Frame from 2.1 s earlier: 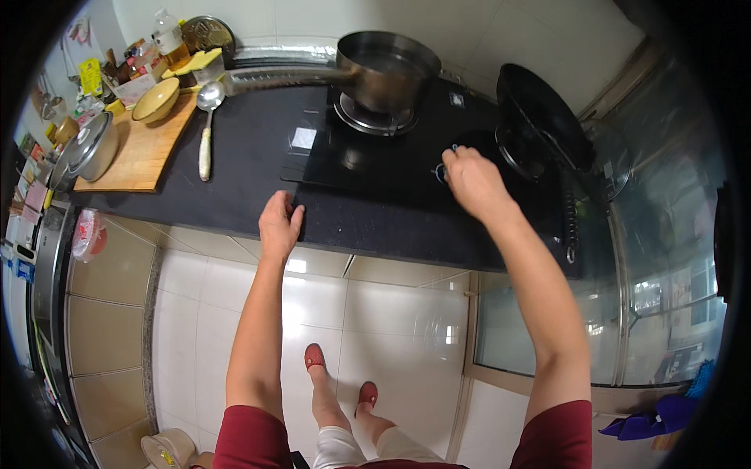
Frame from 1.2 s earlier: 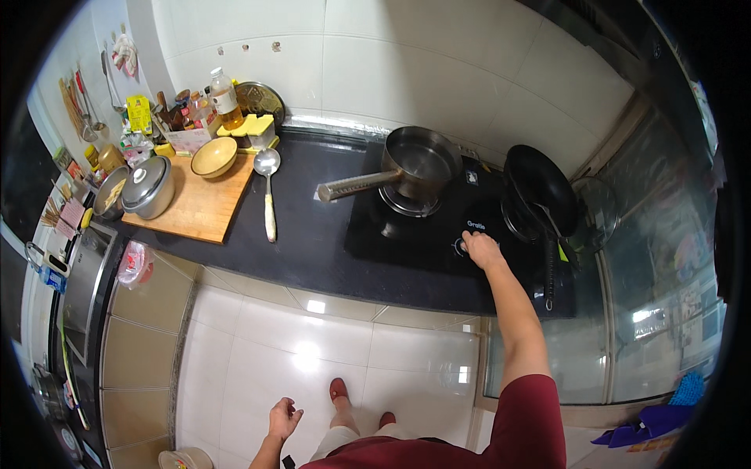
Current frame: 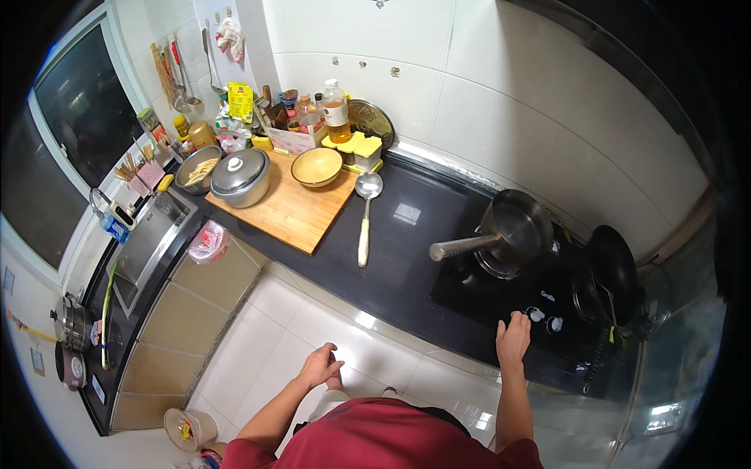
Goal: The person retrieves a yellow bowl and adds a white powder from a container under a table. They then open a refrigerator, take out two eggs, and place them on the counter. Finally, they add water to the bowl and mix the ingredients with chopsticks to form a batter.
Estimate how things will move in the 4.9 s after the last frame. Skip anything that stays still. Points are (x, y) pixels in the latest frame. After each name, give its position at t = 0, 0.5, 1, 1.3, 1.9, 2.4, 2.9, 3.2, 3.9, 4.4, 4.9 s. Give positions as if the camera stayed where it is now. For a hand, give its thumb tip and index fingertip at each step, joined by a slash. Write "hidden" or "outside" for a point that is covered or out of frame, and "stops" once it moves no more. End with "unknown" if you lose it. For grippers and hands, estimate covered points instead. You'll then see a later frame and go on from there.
yellow bowl with dark rim: (317, 166) (317, 166) (318, 168) (316, 170) (277, 228) (200, 253) (140, 251) (125, 220) (202, 286) outside outside
left hand: (341, 363)/(334, 351) (296, 307)/(294, 297) (281, 287)/(278, 281) (277, 254)/(278, 246) (257, 237)/(288, 232) (195, 264)/(229, 251) (138, 272)/(157, 253) (118, 244)/(120, 225) (192, 278)/(210, 275) (312, 460)/(336, 455) outside
right hand: (499, 323)/(510, 317) (354, 260)/(360, 260) (333, 182)/(336, 191) (333, 193)/(334, 192) (312, 270)/(316, 264) (254, 296)/(258, 285) (169, 267)/(174, 262) (148, 253)/(156, 246) (204, 343)/(208, 342) outside outside

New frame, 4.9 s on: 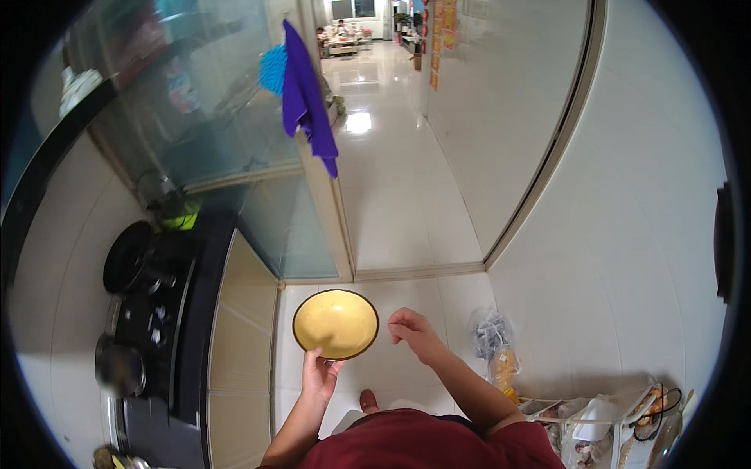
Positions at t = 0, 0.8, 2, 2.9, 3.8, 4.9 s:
yellow bowl with dark rim: (336, 325) (384, 155) (359, 98) (343, 95) (334, 118) (339, 132)
pink plastic storage bin: hidden (313, 142) (313, 142) (313, 142) hidden (327, 130)
left hand: (319, 346)/(325, 336) (377, 161)/(377, 164) (360, 99)/(358, 104) (350, 94)/(347, 97) (344, 115)/(339, 119) (349, 129)/(345, 133)
right hand: (392, 327)/(392, 326) (427, 160)/(426, 161) (384, 91)/(384, 92) (353, 90)/(354, 91) (320, 125)/(319, 127) (338, 129)/(338, 130)

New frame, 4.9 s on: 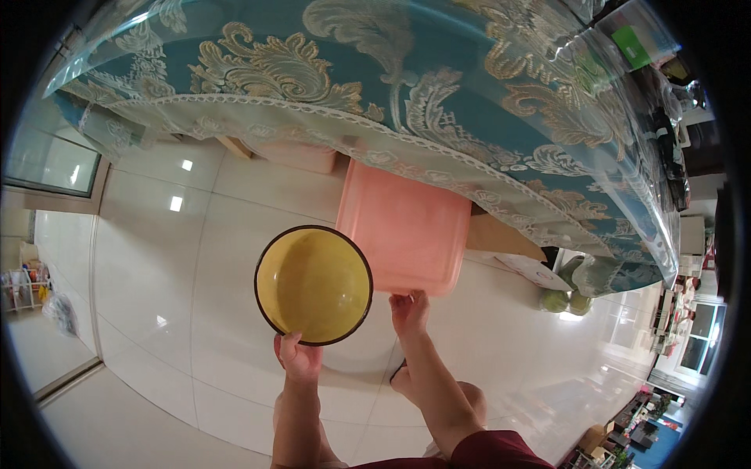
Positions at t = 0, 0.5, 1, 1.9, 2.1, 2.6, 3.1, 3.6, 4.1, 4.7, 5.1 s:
yellow bowl with dark rim: (313, 285) (310, 274) (296, 273) (294, 272) (293, 271) (301, 269) (280, 278) (299, 273) stops
pink plastic lid: (402, 229) (400, 240) (392, 233) (397, 233) (393, 230) (397, 235) (339, 185) (348, 179) stops
left hand: (293, 330)/(295, 305) (289, 319)/(294, 297) (275, 314)/(280, 295) (274, 317)/(273, 289) (272, 314)/(275, 291) (279, 311)/(282, 287) (258, 322)/(265, 297) (271, 316)/(279, 293) (270, 308)/(280, 292) (265, 312)/(277, 303) (275, 312)/(284, 293)
right hand: (414, 284)/(407, 285) (402, 240)/(422, 207) (405, 238)/(421, 211) (338, 248)/(340, 244) (360, 244)/(356, 234) (419, 241)/(433, 213) (370, 173)/(379, 155) (392, 168)/(401, 156) (412, 237)/(413, 239) (410, 221)/(416, 223) (389, 254)/(405, 241)

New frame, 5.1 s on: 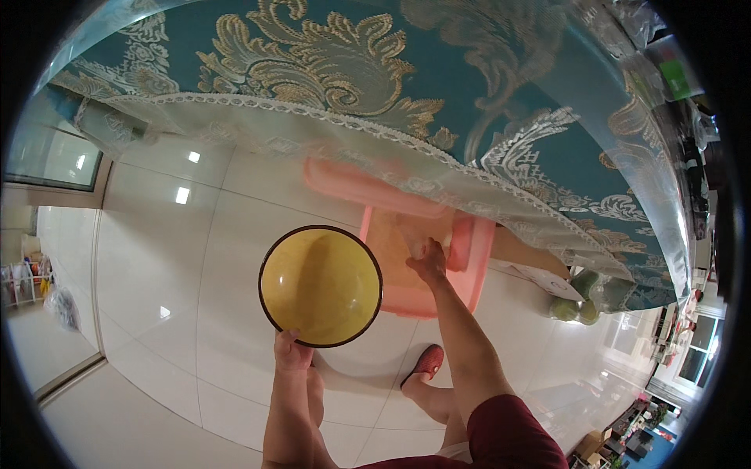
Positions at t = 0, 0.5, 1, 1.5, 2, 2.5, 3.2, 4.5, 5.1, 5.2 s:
yellow bowl with dark rim: (320, 286) (313, 294) (314, 302) (328, 310) (403, 305) (409, 300) (386, 305) (381, 322) (361, 305) (352, 299)
translucent white scoop bowl: (419, 238) (401, 255) (386, 258) (446, 273) (474, 328) (509, 324) (534, 317) (450, 318) (530, 327) (535, 323)
left hand: (292, 327)/(301, 307) (287, 337)/(294, 312) (293, 342)/(293, 317) (316, 344)/(299, 314) (382, 350)/(371, 297) (387, 347)/(379, 291) (360, 359)/(355, 306) (371, 381)/(347, 303) (323, 365)/(319, 316) (319, 365)/(316, 315)
right hand: (407, 262)/(424, 248) (397, 275)/(411, 257) (400, 263)/(411, 262) (468, 292)/(468, 285) (467, 376)/(509, 328) (482, 388)/(532, 351) (519, 372)/(550, 347) (466, 355)/(490, 332) (563, 351)/(529, 314) (565, 351)/(533, 312)

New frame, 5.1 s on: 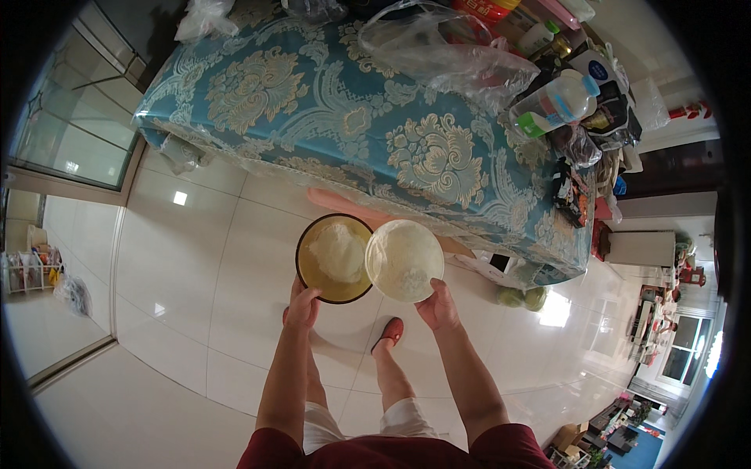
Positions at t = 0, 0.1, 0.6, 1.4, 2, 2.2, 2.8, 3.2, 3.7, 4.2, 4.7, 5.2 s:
yellow bowl with dark rim: (336, 258) (332, 255) (336, 258) (317, 267) (318, 260) (320, 261) (317, 266) (318, 260) (312, 271) (313, 281) (315, 280) (306, 276)
pink plastic lid: (350, 205) (350, 205) (350, 205) (350, 205) (350, 205) (350, 205) (350, 205) (348, 199) (363, 213) (381, 241) stops
translucent white scoop bowl: (405, 260) (407, 259) (378, 264) (411, 264) (394, 263) (381, 258) hidden hidden hidden hidden hidden hidden
left hand: (317, 287)/(315, 264) (315, 288)/(314, 264) (331, 290)/(319, 255) (301, 299)/(305, 282) (303, 291)/(299, 268) (306, 290)/(302, 270) (306, 295)/(303, 279) (308, 288)/(305, 272) (301, 301)/(296, 282) (303, 312)/(296, 292) (304, 310)/(298, 291) (297, 308)/(292, 289)
right hand: (433, 279)/(418, 263) (434, 279)/(420, 262) (396, 282)/(405, 275) (437, 284)/(429, 264) (414, 273)/(408, 270) (392, 263)/(392, 268) (372, 212)/(378, 201) (369, 180)/(372, 165) (374, 193)/(376, 176) (382, 244)/(391, 227) stops

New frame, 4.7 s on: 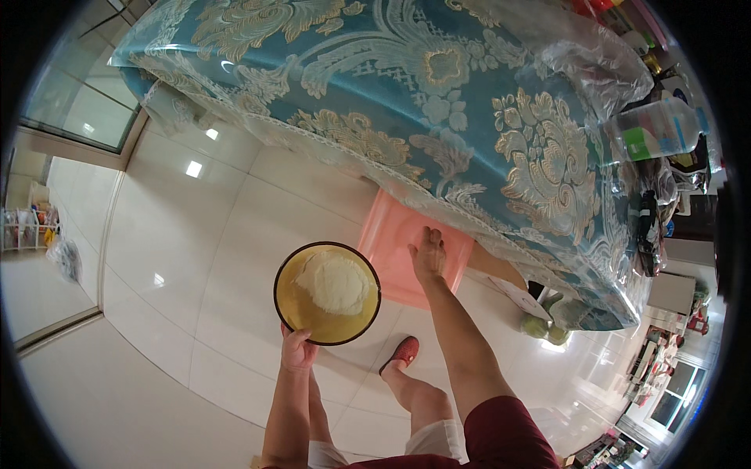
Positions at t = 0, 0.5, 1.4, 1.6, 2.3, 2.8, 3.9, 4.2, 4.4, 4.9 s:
yellow bowl with dark rim: (327, 293) (316, 289) (364, 290) (374, 296) (544, 374) (630, 386) (654, 303) (664, 221) (158, 65) hidden
pink plastic storage bin: (412, 259) (412, 259) (416, 262) (420, 260) (485, 343) (561, 455) hidden hidden hidden hidden
left hand: (307, 331)/(304, 305) (300, 329)/(296, 302) (335, 326)/(341, 302) (340, 336)/(347, 307) (478, 414)/(494, 361) (611, 429)/(609, 376) (619, 354)/(612, 297) (546, 363)/(544, 201) (32, 268)/(91, 147) unknown
right hand: (412, 249)/(425, 229) (414, 250)/(429, 230) (436, 286)/(444, 286) (437, 295)/(448, 294) (571, 416)/(565, 380) (615, 423)/(616, 400) (647, 367)/(642, 333) (684, 343)/(661, 289) unknown

